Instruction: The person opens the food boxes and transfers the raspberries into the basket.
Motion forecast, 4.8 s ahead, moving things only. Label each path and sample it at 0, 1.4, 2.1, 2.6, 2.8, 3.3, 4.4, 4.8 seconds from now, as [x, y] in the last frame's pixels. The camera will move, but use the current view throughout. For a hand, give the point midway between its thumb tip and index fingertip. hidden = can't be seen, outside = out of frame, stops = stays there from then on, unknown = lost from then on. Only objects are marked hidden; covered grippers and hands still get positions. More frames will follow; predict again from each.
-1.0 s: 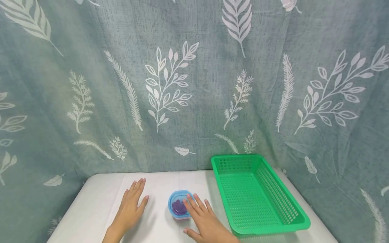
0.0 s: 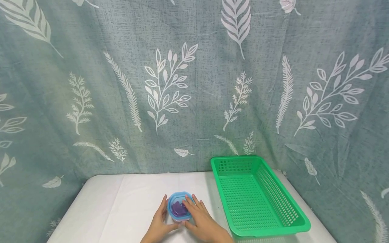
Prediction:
blue plastic lid: [181, 205] [176, 209] [175, 210] [175, 207] [175, 204] [177, 200] [182, 181] [183, 177]
right hand: [188, 207] [185, 211] [185, 212] [185, 208] [185, 205] [189, 199] [192, 180] [191, 175]

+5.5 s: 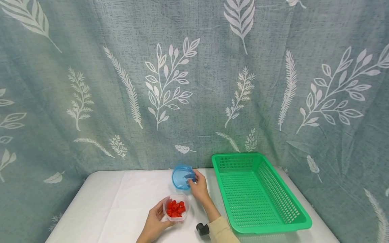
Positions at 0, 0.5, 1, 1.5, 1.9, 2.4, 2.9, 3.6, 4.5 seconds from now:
blue plastic lid: [184, 178] [183, 182] [183, 184] stops
right hand: [194, 172] [193, 176] [195, 178] [195, 180] [195, 178] [194, 177] [189, 177] [185, 188] [179, 205]

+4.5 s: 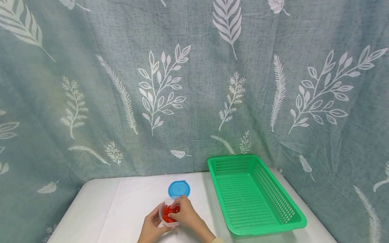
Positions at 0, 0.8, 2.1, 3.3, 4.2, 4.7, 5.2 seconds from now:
red raspberry: hidden hidden hidden [174, 205] [206, 190] [221, 174] [228, 165]
right hand: [175, 209] [175, 210] [176, 202] [176, 201] [206, 190] [222, 175] [231, 165]

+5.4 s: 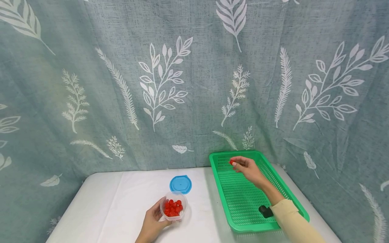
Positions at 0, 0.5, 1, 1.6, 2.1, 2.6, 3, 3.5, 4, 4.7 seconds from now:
red raspberry: [232, 162] [230, 165] [231, 169] [225, 176] stops
right hand: [235, 161] [232, 163] [234, 167] [233, 162] [226, 150] [215, 158] [200, 173] [185, 193] [177, 200] [177, 202]

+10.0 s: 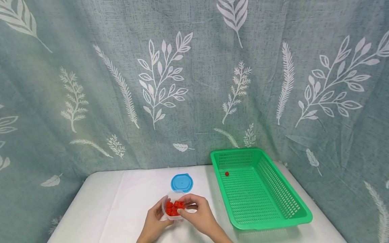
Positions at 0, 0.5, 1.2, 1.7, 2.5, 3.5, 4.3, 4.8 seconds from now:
red raspberry: [180, 205] [189, 205] [215, 195] [233, 162] [236, 157] [233, 170] [237, 178] [237, 178]
right hand: [183, 202] [191, 202] [217, 193] [234, 163] [237, 157] [238, 166] [228, 149] [210, 157]

